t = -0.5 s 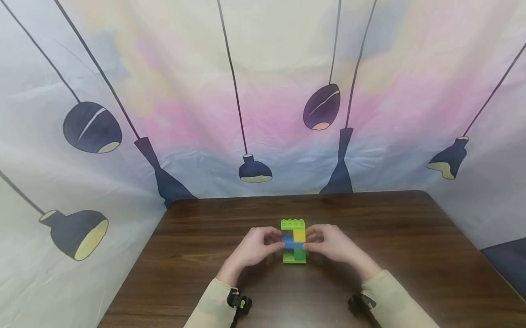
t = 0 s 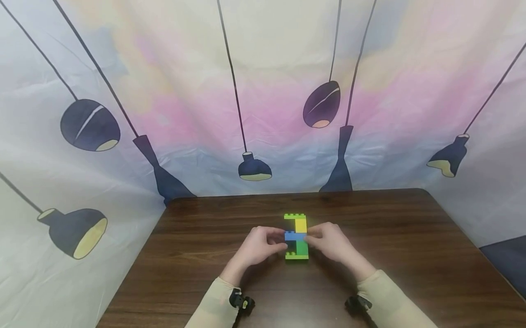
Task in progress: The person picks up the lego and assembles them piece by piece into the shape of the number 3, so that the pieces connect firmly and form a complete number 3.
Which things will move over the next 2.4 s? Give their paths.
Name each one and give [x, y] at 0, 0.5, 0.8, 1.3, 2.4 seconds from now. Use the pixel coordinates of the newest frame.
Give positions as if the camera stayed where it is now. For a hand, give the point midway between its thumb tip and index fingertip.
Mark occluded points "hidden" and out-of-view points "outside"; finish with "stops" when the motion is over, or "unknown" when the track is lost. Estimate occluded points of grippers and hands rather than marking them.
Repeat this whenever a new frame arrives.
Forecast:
right hand: [298, 237] [299, 239] [298, 241] [297, 245] [298, 250]

